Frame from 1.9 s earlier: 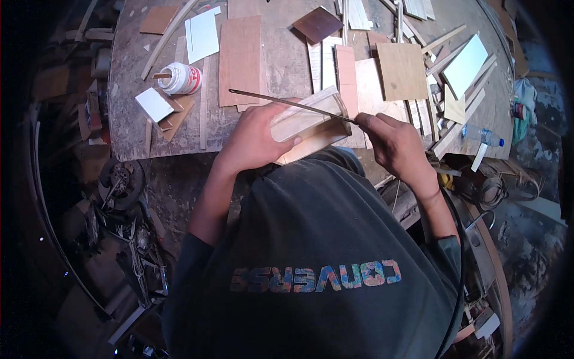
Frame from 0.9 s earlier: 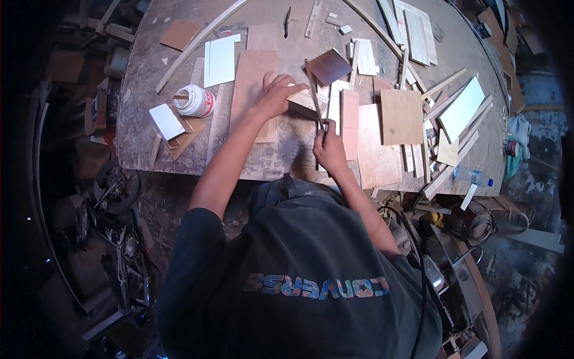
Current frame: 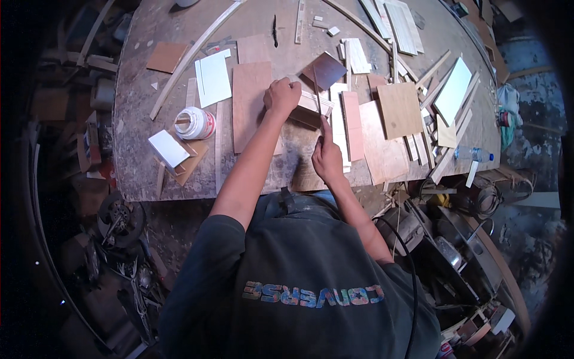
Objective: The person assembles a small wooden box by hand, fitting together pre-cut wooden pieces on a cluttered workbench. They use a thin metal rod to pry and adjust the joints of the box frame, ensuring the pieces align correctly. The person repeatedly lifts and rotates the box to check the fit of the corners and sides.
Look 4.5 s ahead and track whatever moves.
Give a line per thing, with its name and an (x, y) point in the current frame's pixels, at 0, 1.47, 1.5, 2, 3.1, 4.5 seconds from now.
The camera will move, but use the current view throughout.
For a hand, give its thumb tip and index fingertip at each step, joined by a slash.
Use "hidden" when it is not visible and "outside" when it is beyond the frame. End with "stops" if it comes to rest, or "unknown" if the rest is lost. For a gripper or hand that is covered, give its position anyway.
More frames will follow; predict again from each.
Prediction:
thin metal hacksaw blade: (318, 97) (315, 103) (315, 103) (312, 100) (313, 106) (315, 109)

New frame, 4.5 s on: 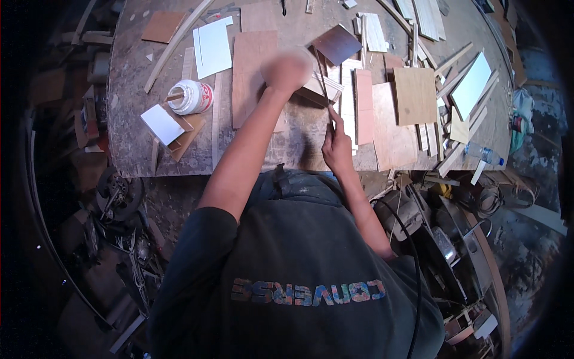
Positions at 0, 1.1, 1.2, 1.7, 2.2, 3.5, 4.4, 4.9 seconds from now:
small open wooden box: (315, 89) (314, 85) (315, 85) (314, 85) (313, 84) (314, 99) (301, 100) (299, 100)
thin metal hacksaw blade: (324, 85) (323, 78) (325, 88) (322, 79) (385, 104) (343, 65) (301, 78) (301, 82)
left hand: (301, 60)/(295, 61) (301, 58)/(295, 59) (302, 58)/(296, 59) (300, 60)/(293, 61) (301, 57)/(294, 59) (322, 118)/(302, 84) (307, 114)/(291, 78) (304, 115)/(288, 86)
right hand: (329, 126)/(332, 102) (329, 122)/(332, 98) (331, 131)/(335, 108) (327, 121)/(330, 98) (366, 140)/(380, 125) (342, 102)/(340, 91) (327, 119)/(322, 100) (329, 118)/(322, 102)

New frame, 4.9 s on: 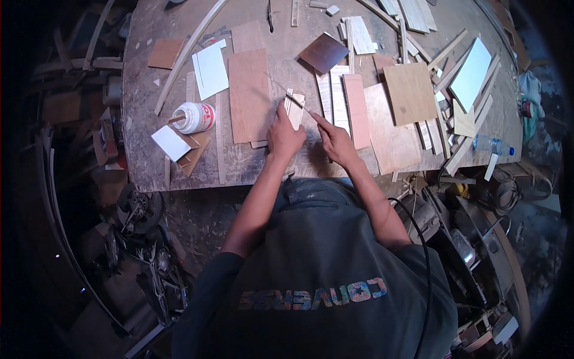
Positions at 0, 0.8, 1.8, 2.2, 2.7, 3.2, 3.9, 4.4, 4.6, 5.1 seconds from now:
small open wooden box: (292, 112) (294, 115) (293, 114) (289, 114) (287, 115) (284, 119) (287, 119) (288, 133) (288, 117) (294, 97)
thin metal hacksaw blade: (291, 95) (295, 100) (294, 100) (270, 90) (266, 94) (268, 100) (264, 99) (276, 100) (282, 100) (299, 79)
left hand: (299, 126)/(280, 100) (298, 126)/(282, 100) (298, 125)/(283, 100) (289, 110)/(272, 101) (282, 112)/(268, 109) (276, 111)/(263, 108) (279, 111)/(264, 108) (282, 118)/(271, 113) (282, 114)/(269, 106) (302, 101)/(287, 89)
right hand: (321, 127)/(313, 112) (321, 131)/(313, 112) (320, 126)/(313, 108) (308, 120)/(301, 103) (295, 110)/(300, 116) (298, 114)/(304, 121) (298, 111)/(300, 120) (305, 119)/(312, 135) (305, 118)/(308, 130) (315, 108)/(316, 125)

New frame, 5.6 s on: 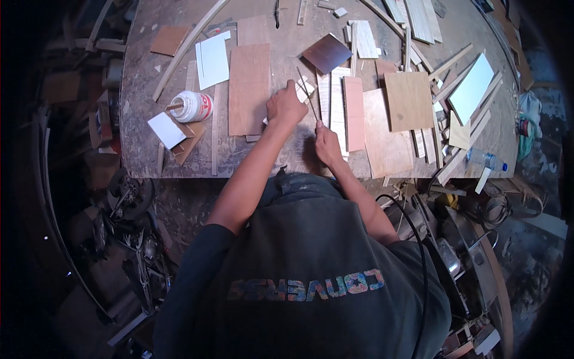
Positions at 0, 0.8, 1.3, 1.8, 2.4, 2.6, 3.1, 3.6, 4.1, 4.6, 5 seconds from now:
small open wooden box: (297, 99) (298, 100) (292, 99) (289, 102) (290, 104) (290, 103) (290, 102) (290, 102) (291, 102) (284, 98) (301, 85)
thin metal hacksaw blade: (308, 94) (304, 84) (306, 98) (308, 106) (294, 72) (291, 70) (307, 86) (294, 71) (303, 97) (331, 98) (350, 83)
left hand: (299, 103)/(291, 90) (300, 106)/(290, 90) (299, 99)/(287, 87) (293, 96)/(283, 85) (294, 97)/(284, 86) (295, 97)/(284, 85) (295, 97)/(285, 85) (296, 98)/(285, 86) (292, 97)/(284, 85) (289, 81)/(266, 66) (278, 86)/(263, 88)
right hand: (319, 121)/(316, 133) (316, 113)/(312, 124) (318, 127)/(314, 135) (322, 133)/(320, 141) (308, 101)/(304, 111) (306, 97)/(303, 108) (317, 117)/(313, 125) (307, 100)/(304, 113) (316, 124)/(313, 134) (337, 131)/(328, 143) (322, 111)/(332, 112)

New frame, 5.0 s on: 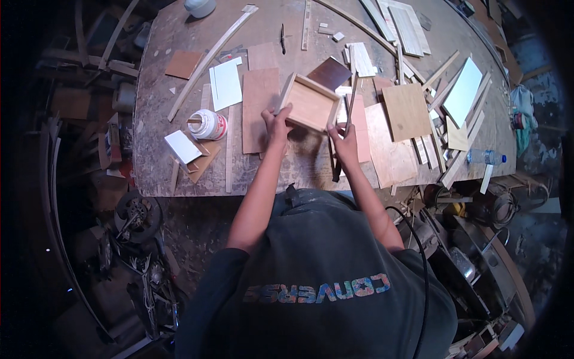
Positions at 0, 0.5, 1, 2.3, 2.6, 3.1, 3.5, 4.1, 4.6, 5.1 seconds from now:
small open wooden box: (309, 103) (303, 112) (293, 92) (307, 90) (294, 85) (301, 85) (309, 103) (319, 108) (289, 86) (305, 86)
thin metal hacksaw blade: (352, 99) (352, 88) (312, 133) (312, 103) (307, 123) (316, 132) (312, 142) (309, 135) (317, 136) (296, 119)
left hand: (289, 104)/(274, 108) (290, 101)/(280, 107) (274, 93)/(266, 93) (266, 89)/(281, 95) (260, 81)/(266, 87) (280, 80)/(271, 83) (284, 89)/(281, 96) (297, 93)/(292, 99) (260, 73)/(260, 82) (280, 74)/(277, 84)
right hand: (329, 127)/(338, 128) (332, 121)/(339, 120) (333, 161)/(330, 155) (327, 151)/(324, 128) (338, 167)/(332, 144) (356, 173)/(344, 151) (330, 166)/(326, 139) (321, 158)/(312, 133) (332, 162)/(325, 135) (313, 148)/(301, 119)

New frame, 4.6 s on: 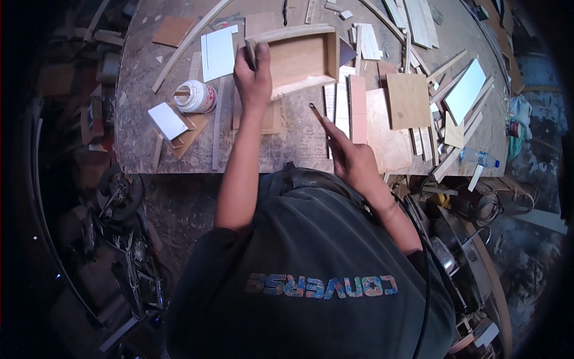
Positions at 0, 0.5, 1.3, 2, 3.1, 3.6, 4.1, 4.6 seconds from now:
small open wooden box: (294, 61) (315, 64) (256, 31) (297, 53) (269, 40) (286, 57) (274, 39) (287, 53)
thin metal hacksaw blade: (319, 118) (298, 98) (323, 115) (294, 80) (298, 79) (312, 102) (304, 89) (303, 91)
left hand: (264, 44)/(261, 53) (289, 47)/(282, 57) (210, 38)/(209, 37) (256, 58)/(255, 58) (241, 43)/(223, 45) (264, 52)/(246, 56) (251, 42)/(222, 44) (272, 49)/(244, 49)
right hand: (332, 147)/(328, 118) (313, 131)/(304, 98) (341, 151)/(336, 121) (311, 115)/(304, 84) (322, 118)/(308, 86) (337, 144)/(324, 113) (329, 124)/(316, 97) (329, 131)/(314, 101)

